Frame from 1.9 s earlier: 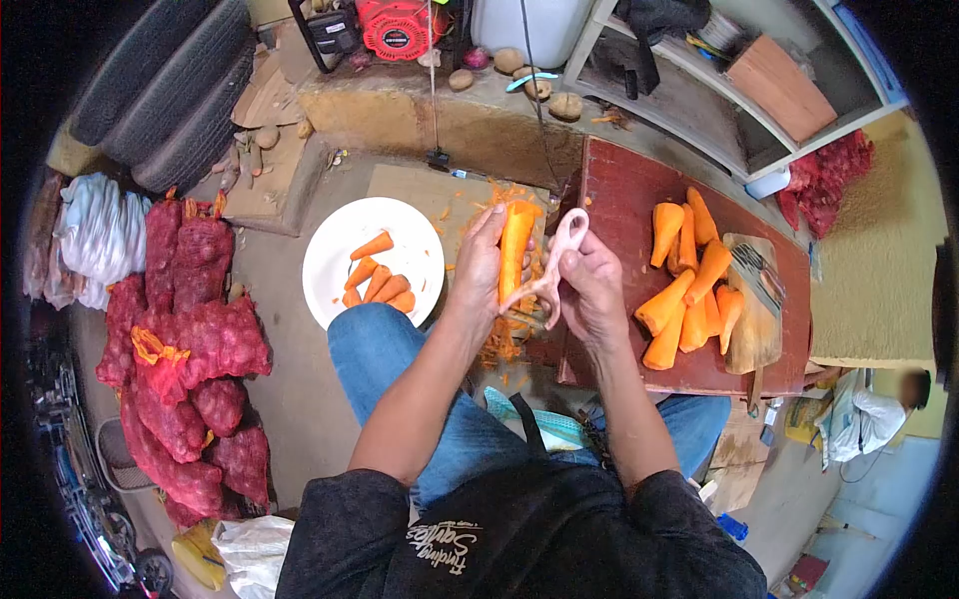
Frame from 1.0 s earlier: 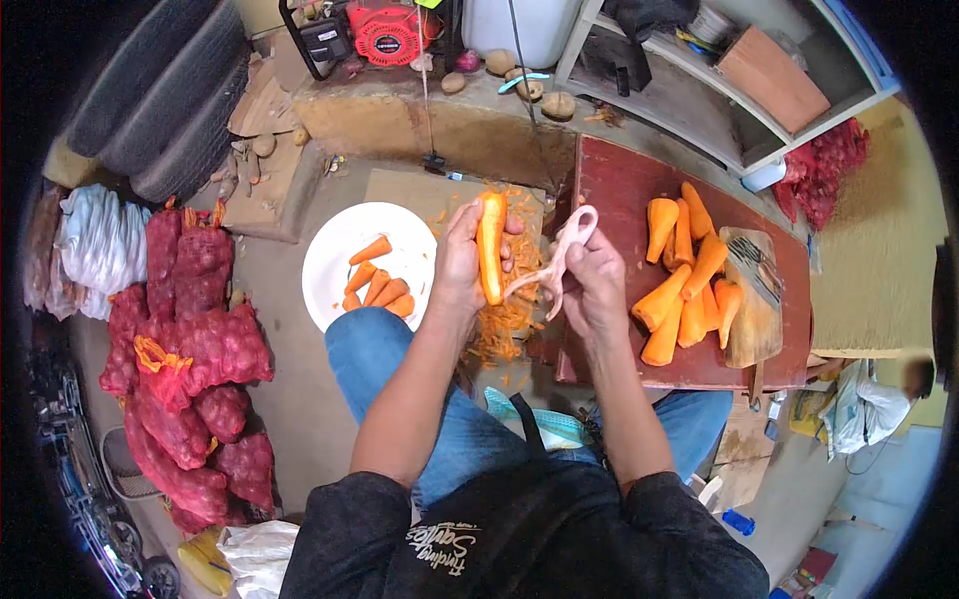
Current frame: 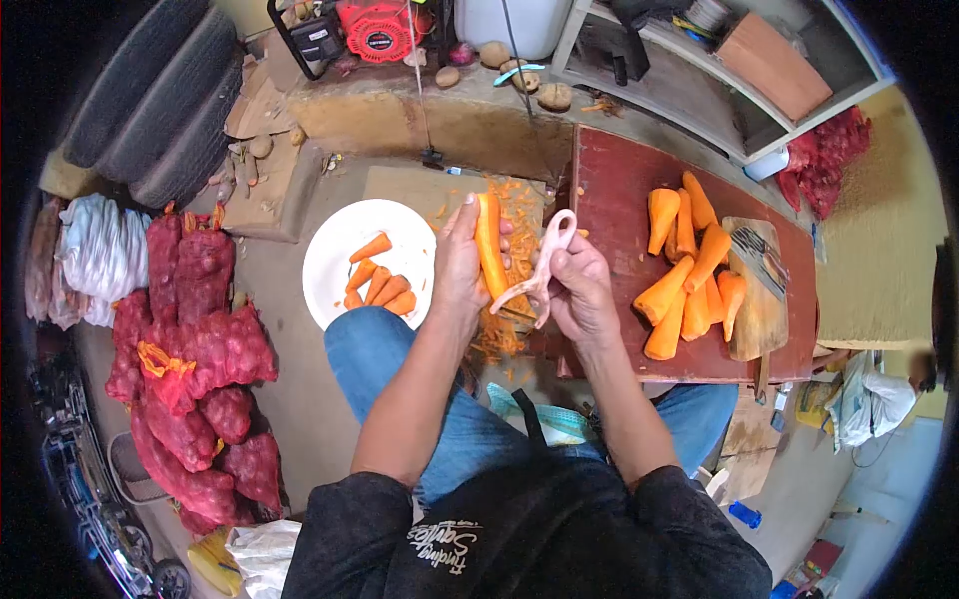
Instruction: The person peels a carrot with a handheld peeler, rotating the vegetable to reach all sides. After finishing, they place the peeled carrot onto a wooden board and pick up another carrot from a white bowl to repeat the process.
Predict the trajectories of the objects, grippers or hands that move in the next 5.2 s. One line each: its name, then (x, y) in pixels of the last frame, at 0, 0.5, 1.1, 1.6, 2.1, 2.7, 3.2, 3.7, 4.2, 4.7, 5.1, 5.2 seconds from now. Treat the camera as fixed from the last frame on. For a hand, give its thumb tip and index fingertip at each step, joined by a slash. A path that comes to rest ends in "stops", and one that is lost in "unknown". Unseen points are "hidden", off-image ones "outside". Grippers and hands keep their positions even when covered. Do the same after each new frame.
pink Y-shaped peeler: (539, 274) (544, 195) (535, 266) (551, 169) (533, 265) (565, 213) (596, 193) (544, 250) (560, 239) (574, 214) (527, 280) (525, 277)
long slender carrot: (489, 247) (505, 270) (501, 250) (500, 261) (494, 247) (504, 257) (507, 260) (505, 261) (499, 257) (509, 270) (507, 263) (505, 262)
left hand: (469, 194)/(492, 207) (486, 203)/(516, 216) (479, 198)/(506, 208) (478, 206)/(514, 217) (477, 198)/(507, 210) (485, 201)/(512, 215) (489, 201)/(518, 208) (486, 201)/(512, 210) (484, 193)/(512, 211) (500, 203)/(523, 217) (492, 201)/(515, 210) (488, 198)/(512, 209)
right hand: (563, 254)/(549, 238) (559, 172)/(553, 170) (548, 239)/(534, 226) (576, 142)/(564, 144) (550, 238)/(535, 225) (586, 188)/(577, 184) (621, 171)/(611, 170) (565, 228)/(552, 220) (580, 214)/(569, 204) (600, 188)/(584, 192) (551, 254)/(528, 239) (547, 249)/(525, 235)

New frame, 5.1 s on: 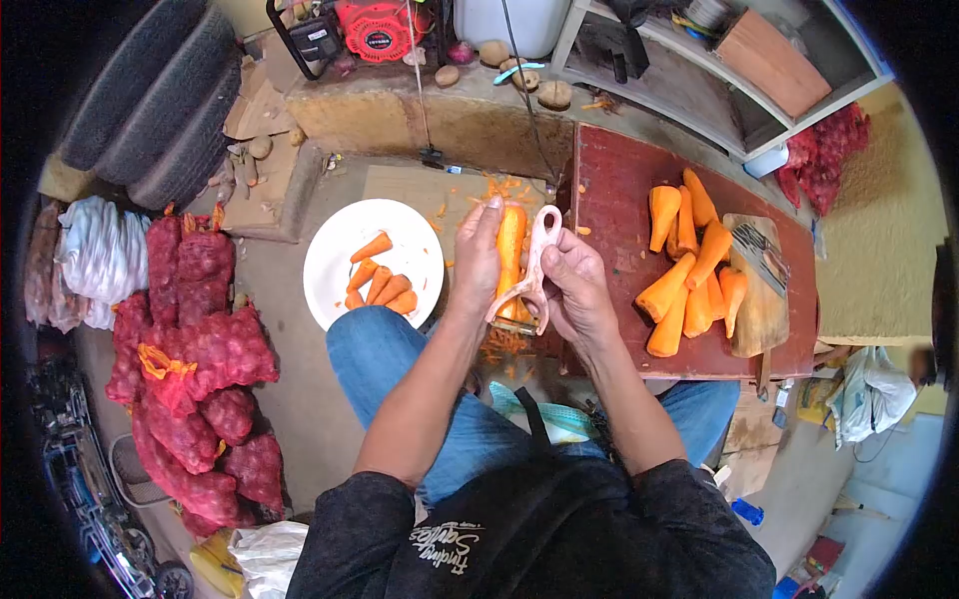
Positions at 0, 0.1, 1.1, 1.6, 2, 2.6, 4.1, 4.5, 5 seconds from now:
pink Y-shaped peeler: (530, 277) (529, 275) (572, 223) (545, 249) (548, 200) (556, 268) (543, 188) (536, 180) (562, 241)
long slender carrot: (509, 261) (508, 260) (519, 278) (516, 273) (522, 274) (499, 257) (515, 265) (511, 264) (490, 254)
left hand: (494, 199)/(518, 208) (491, 196)/(514, 207) (513, 210)/(532, 227) (505, 207)/(527, 214) (503, 202)/(525, 211) (471, 200)/(503, 202) (488, 205)/(525, 212) (493, 205)/(517, 222) (462, 191)/(499, 198)
right hand: (554, 252)/(531, 237) (551, 247)/(528, 232) (596, 199)/(584, 194) (562, 219)/(548, 212) (567, 167)/(558, 171) (579, 237)/(564, 229) (563, 156)/(552, 161) (557, 152)/(548, 161) (589, 217)/(575, 208)

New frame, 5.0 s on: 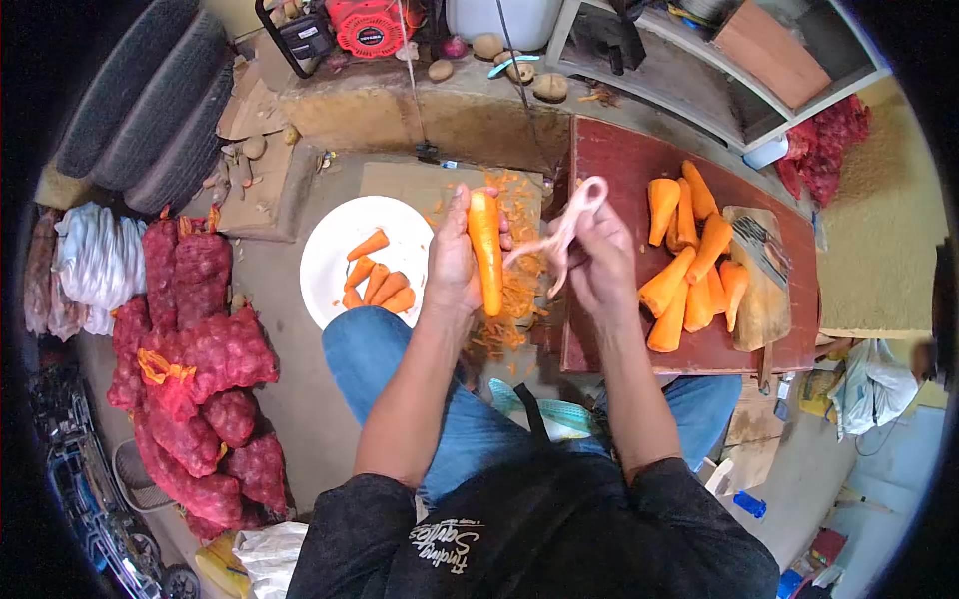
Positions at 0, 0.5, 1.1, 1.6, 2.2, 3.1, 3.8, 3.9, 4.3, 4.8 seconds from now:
pink Y-shaped peeler: (559, 238) (558, 166) (529, 275) (564, 207) (564, 236) (539, 281) (541, 208) (559, 172) (554, 253) (528, 278)
long slender carrot: (485, 252) (501, 266) (491, 253) (494, 257) (500, 261) (496, 251) (497, 266) (503, 268) (497, 256) (500, 260)
left hand: (455, 189)/(493, 195) (484, 198)/(522, 216) (470, 196)/(507, 212) (467, 194)/(506, 209) (477, 198)/(510, 214) (467, 195)/(505, 205) (478, 197)/(517, 211) (483, 198)/(523, 212) (463, 191)/(503, 207) (477, 199)/(510, 210)
right hand: (586, 213)/(571, 203) (581, 145)/(572, 146) (553, 245)/(527, 234) (587, 177)/(572, 176) (590, 206)/(573, 199) (566, 256)/(550, 238) (567, 181)/(549, 178) (582, 147)/(569, 150) (579, 225)/(565, 214) (551, 253)/(533, 233)

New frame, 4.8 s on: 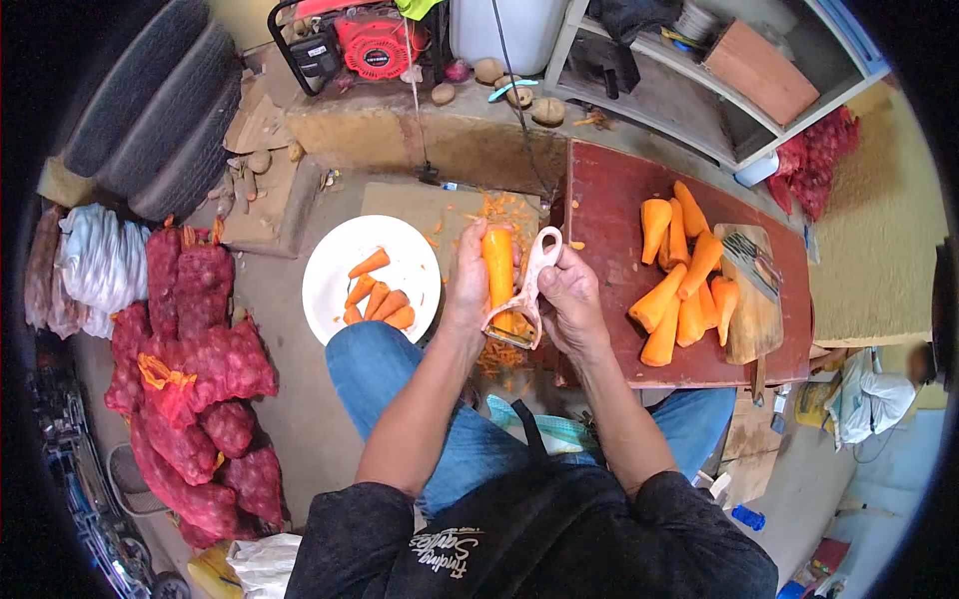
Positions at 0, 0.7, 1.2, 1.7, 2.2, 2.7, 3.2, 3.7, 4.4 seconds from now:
pink Y-shaped peeler: (526, 294) (563, 226) (523, 285) (533, 215) (528, 212) (531, 203) (542, 193) (549, 214) (574, 243)
long slender carrot: (499, 277) (494, 275) (496, 276) (504, 281) (507, 286) (515, 270) (506, 283) (518, 287) (505, 267)
left hand: (478, 219)/(509, 230) (468, 214)/(503, 228) (473, 219)/(509, 228) (473, 219)/(511, 228) (481, 219)/(519, 226) (490, 221)/(517, 211) (535, 285)/(526, 231) (544, 283)/(525, 230) (524, 267)/(504, 219)
right hand: (547, 270)/(530, 252) (586, 204)/(575, 196) (547, 257)/(526, 240) (555, 184)/(542, 191) (552, 180)/(537, 186) (555, 172)/(541, 182) (564, 168)/(555, 172) (570, 183)/(561, 184) (587, 211)/(579, 210)

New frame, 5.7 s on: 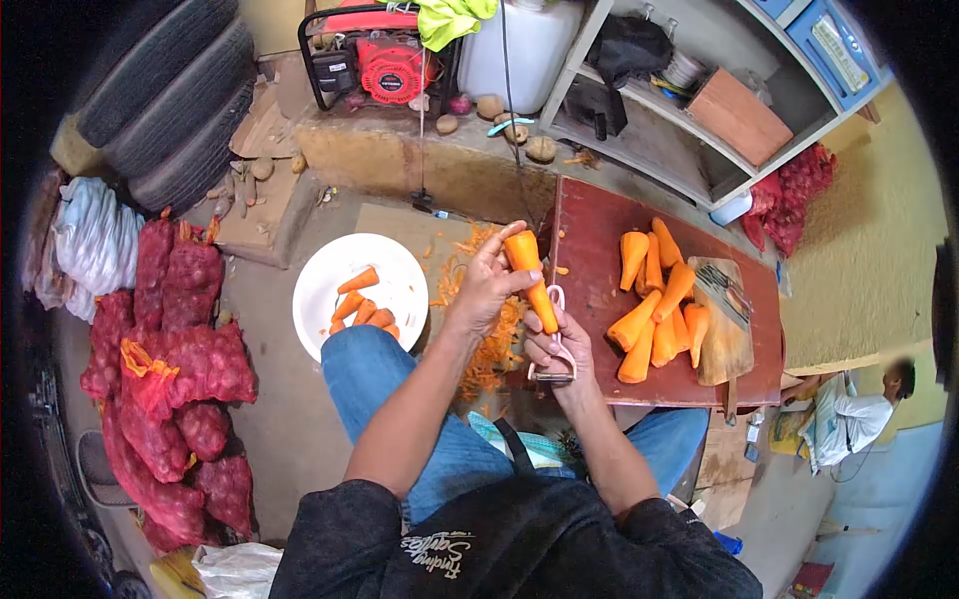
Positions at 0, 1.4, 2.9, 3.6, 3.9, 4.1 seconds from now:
pink Y-shaped peeler: (554, 341) (594, 252) (628, 288) (576, 338) (569, 251) (549, 256)
long slender carrot: (530, 279) (530, 281) (567, 293) (614, 289) stops
left hand: (539, 275)/(522, 228) (544, 299)/(545, 251) (578, 311)/(570, 260) (524, 273)/(530, 249) (529, 281)/(549, 255) (503, 259)/(522, 229)
right hand: (560, 306)/(540, 303) (614, 219)/(608, 225) (646, 256)/(639, 260) (582, 308)/(577, 315) (581, 222)/(572, 230) (557, 225)/(543, 230)

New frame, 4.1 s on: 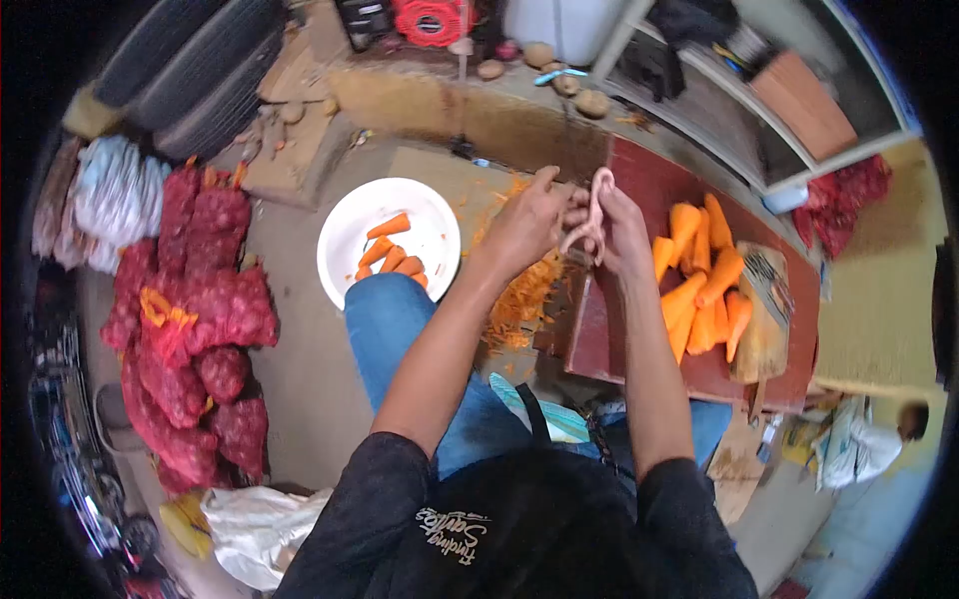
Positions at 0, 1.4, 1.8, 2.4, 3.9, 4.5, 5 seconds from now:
pink Y-shaped peeler: (593, 220) (553, 249) (555, 255) (536, 256) (565, 199) (561, 220) (545, 273)
thick tapered carrot: (375, 252) (378, 231) (425, 174) (517, 232) (508, 252) (503, 238) (510, 241)
left hand: (542, 218)/(567, 187) (394, 216)/(395, 207) (411, 146)/(433, 158) (505, 204)/(527, 205) (504, 206)/(520, 213) (487, 202)/(517, 212) (499, 200)/(522, 209)
right hand: (605, 187)/(589, 190) (560, 226)/(547, 235) (573, 239)/(562, 241) (550, 238)/(544, 237) (585, 171)/(578, 180) (579, 203)/(573, 208) (561, 254)/(556, 252)

